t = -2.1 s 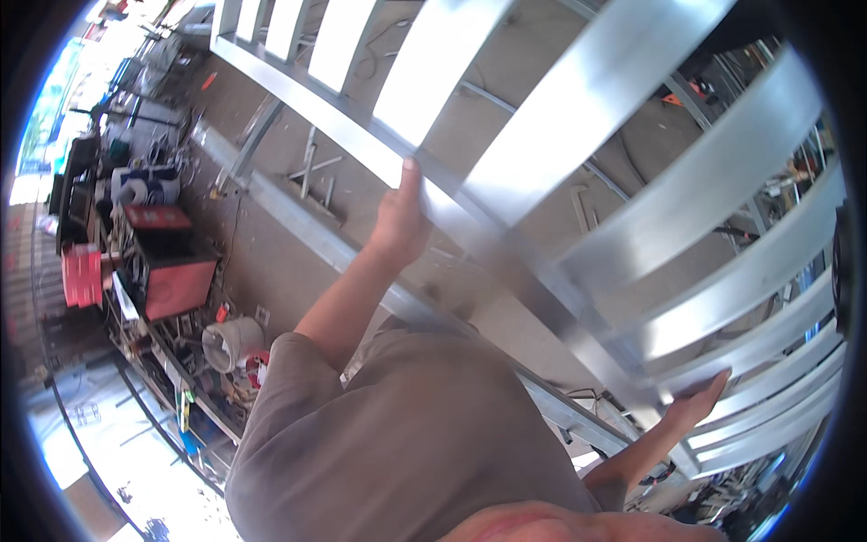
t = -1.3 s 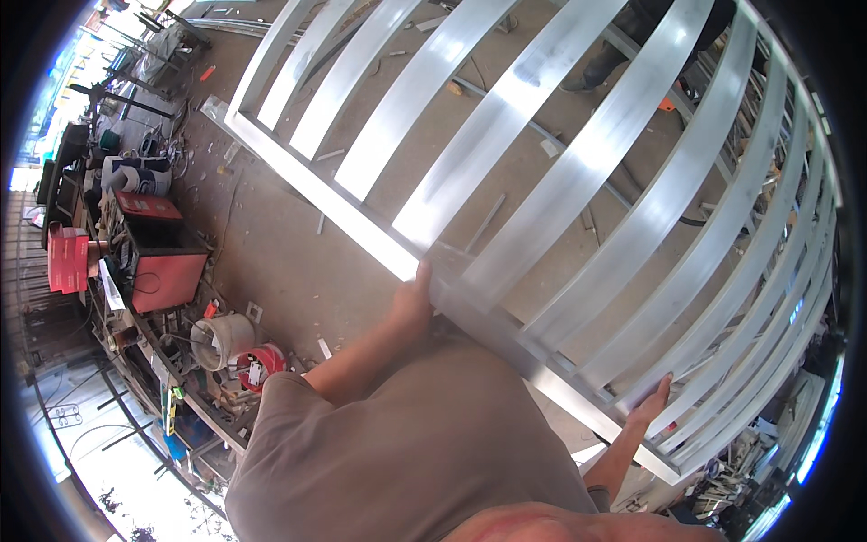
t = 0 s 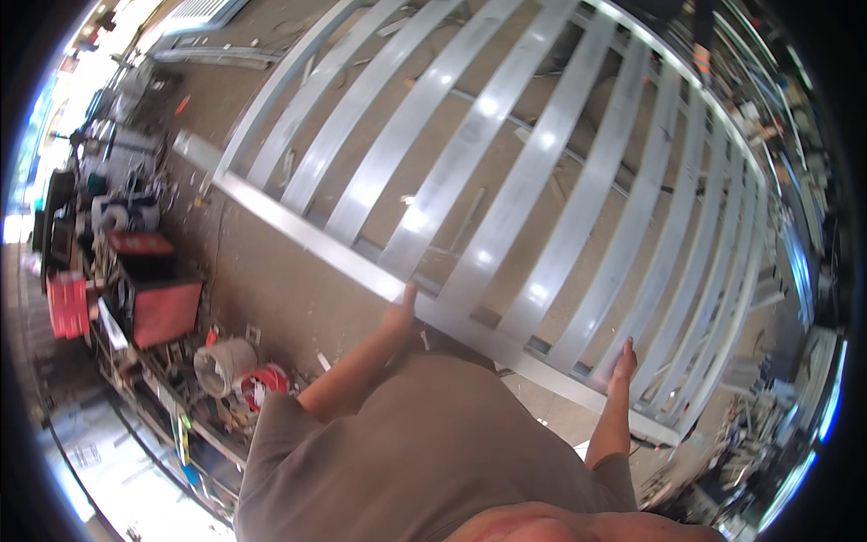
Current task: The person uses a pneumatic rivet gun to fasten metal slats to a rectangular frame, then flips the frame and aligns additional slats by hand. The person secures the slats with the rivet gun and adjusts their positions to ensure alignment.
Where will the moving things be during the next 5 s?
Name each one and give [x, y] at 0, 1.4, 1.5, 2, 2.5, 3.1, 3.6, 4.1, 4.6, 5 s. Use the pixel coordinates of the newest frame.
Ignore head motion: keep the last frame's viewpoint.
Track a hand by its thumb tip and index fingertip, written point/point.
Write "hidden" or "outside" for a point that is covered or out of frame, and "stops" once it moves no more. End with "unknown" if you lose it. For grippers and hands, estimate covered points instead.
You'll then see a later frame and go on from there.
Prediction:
slatted metal frame: [542, 190] [576, 199] [574, 199] [578, 198] [583, 207] [578, 207] [580, 209] [564, 209] [547, 189] [551, 199]
left hand: [418, 286]/[415, 300] [407, 292]/[398, 280] [410, 294]/[400, 280] [443, 347]/[448, 318] [525, 373]/[553, 340] [524, 367]/[558, 343] [522, 367]/[549, 338] [501, 360]/[527, 335] [517, 367]/[531, 347] [510, 362]/[529, 343]
right hand: [630, 337]/[622, 344] [615, 329]/[610, 335] [614, 330]/[610, 334] [584, 415]/[586, 415] [620, 409]/[613, 398] [620, 401]/[611, 401] [617, 400]/[607, 398] [604, 396]/[597, 395] [616, 400]/[604, 399] [607, 395]/[598, 396]

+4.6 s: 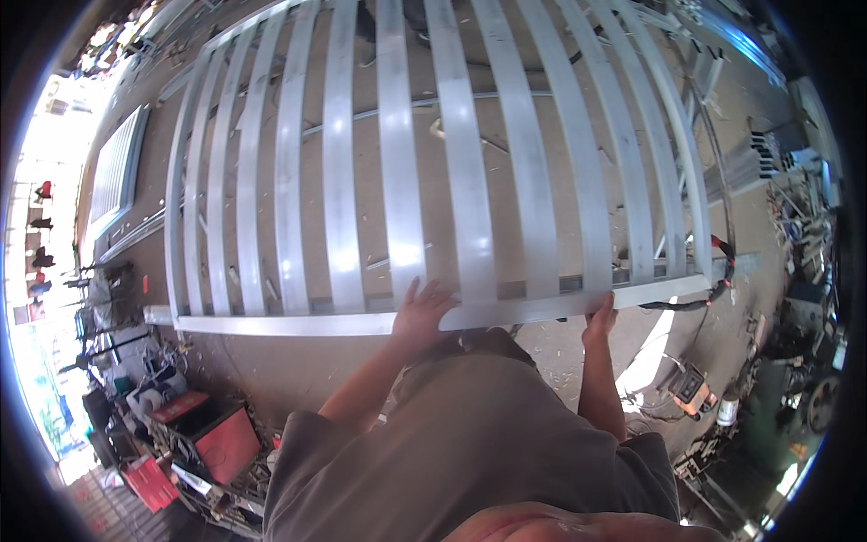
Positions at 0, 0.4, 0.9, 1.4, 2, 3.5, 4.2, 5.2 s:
slatted metal frame: [400, 149] [413, 153] [397, 174] [460, 145] [476, 105] stops
bundle of metal slats: hidden hidden hidden hidden hidden [759, 204] [792, 219] [708, 119]
left hand: [453, 329]/[456, 302] [446, 328]/[452, 299] [445, 325]/[452, 293] [494, 316]/[499, 278] [544, 307]/[540, 273] [767, 219]/[777, 190] [800, 237]/[804, 222] [715, 241]/[686, 203]
right hand: [614, 291]/[607, 295] [602, 291]/[601, 296] [596, 294]/[603, 295] [538, 381]/[547, 368] [607, 369]/[607, 361] [753, 221]/[742, 201] [790, 233]/[782, 214] [720, 168]/[706, 149]

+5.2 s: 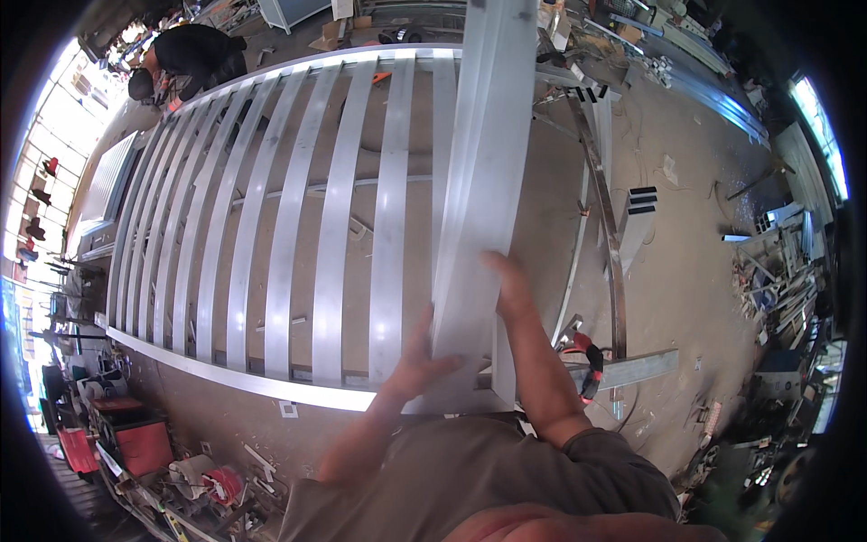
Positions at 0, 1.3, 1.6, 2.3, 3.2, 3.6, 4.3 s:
bundle of metal slats: [481, 190] [327, 185] [326, 190] stops
flat metal slat: hidden hidden hidden [437, 195] [416, 208] [415, 207] [418, 230]
left hand: [459, 360]/[433, 308] [324, 318]/[314, 294] [324, 316]/[301, 290] [439, 327]/[428, 320] [420, 337]/[405, 333] [416, 338]/[404, 334] [421, 334]/[413, 329]
right hand: [484, 258]/[481, 233] [323, 236]/[334, 221] [320, 239]/[334, 227] [439, 264]/[452, 260] [425, 283]/[436, 286] [424, 281]/[431, 287] [426, 322]/[437, 311]

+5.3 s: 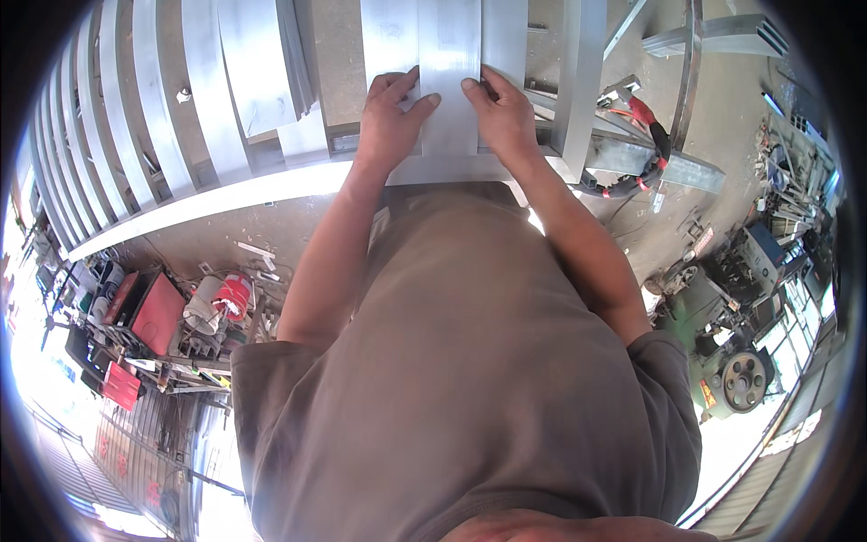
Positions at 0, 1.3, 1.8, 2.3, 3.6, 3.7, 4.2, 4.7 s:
bundle of metal slats: [257, 47] [257, 47] outside outside [123, 15] [119, 15] stops
flat metal slat: [450, 54] [451, 56] outside stops
left hand: [435, 101]/[414, 73] [436, 96]/[414, 66] [260, 89]/[221, 84] [251, 22]/[245, 8] [119, 108]/[126, 92] [115, 108]/[121, 90] [165, 113]/[153, 86] [275, 103]/[258, 72]
right hand: [463, 84]/[475, 72] [475, 80]/[485, 71] [377, 53]/[389, 29] [242, 24]/outside [132, 105]/[154, 62] [132, 102]/[153, 59] [179, 101]/[203, 68] [278, 90]/[304, 62]

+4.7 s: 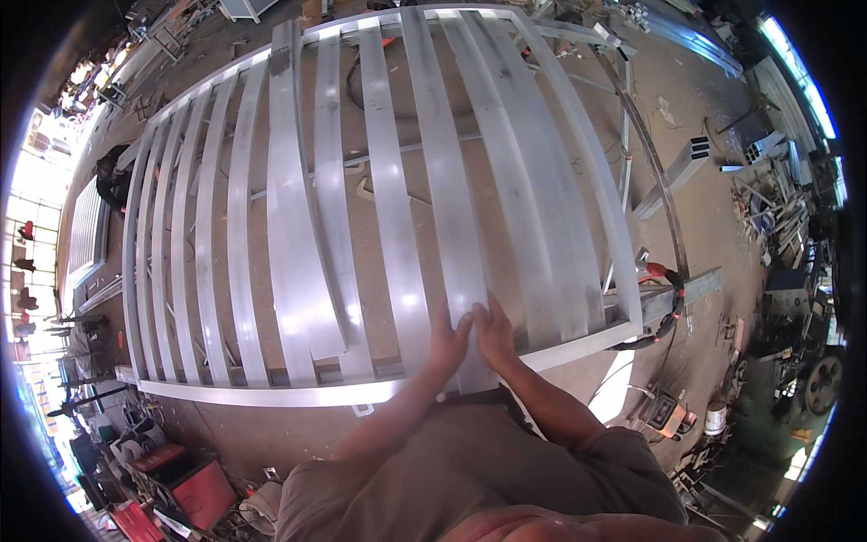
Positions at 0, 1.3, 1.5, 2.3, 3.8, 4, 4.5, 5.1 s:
bundle of metal slats: [293, 183] [293, 183] [293, 183] [293, 183] [293, 183] [293, 183] [301, 244] [297, 197]
flat metal slat: [447, 176] [478, 178] [478, 183] [505, 294] [506, 300] [507, 295] [479, 186] [479, 186]
left hand: [470, 315]/[446, 293] [503, 290]/[477, 272] [497, 295]/[478, 278] [498, 292]/[481, 276] [492, 288]/[478, 270] [497, 288]/[480, 271] [330, 301]/[293, 300] [358, 292]/[349, 287]
right hand: [479, 306]/[485, 289] [515, 281]/[516, 271] [513, 280]/[518, 269] [514, 296]/[520, 278] [514, 293]/[519, 276] [516, 294]/[523, 275] [385, 312]/[386, 297] [380, 287]/[391, 282]

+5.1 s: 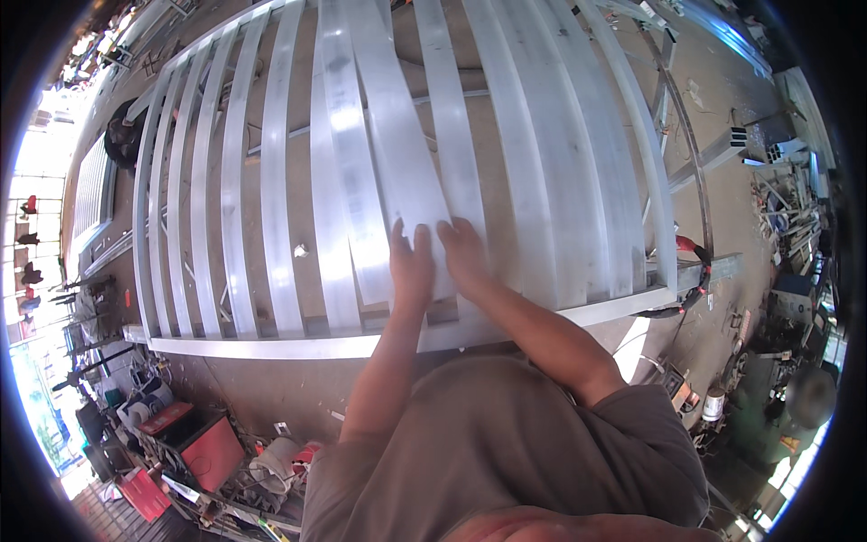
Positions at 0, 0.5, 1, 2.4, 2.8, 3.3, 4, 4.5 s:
flat metal slat: [396, 135] [488, 138] [488, 136] [505, 256] [504, 255] [473, 153] stops
flat metal slat: hidden hidden hidden hidden hidden hidden [363, 163] [416, 159]
left hand: [424, 229]/[406, 226] [498, 232]/[491, 236] [501, 230]/[492, 233] [491, 275]/[481, 246] [490, 274]/[481, 246] [458, 264]/[440, 239] [367, 237]/[367, 236] [434, 276]/[421, 269]
right hand: [443, 227]/[450, 223] [515, 268]/[523, 262] [517, 264]/[522, 260] [515, 276]/[522, 258] [514, 276]/[522, 257] [509, 272]/[516, 256] [391, 225]/[398, 235] [443, 270]/[458, 270]

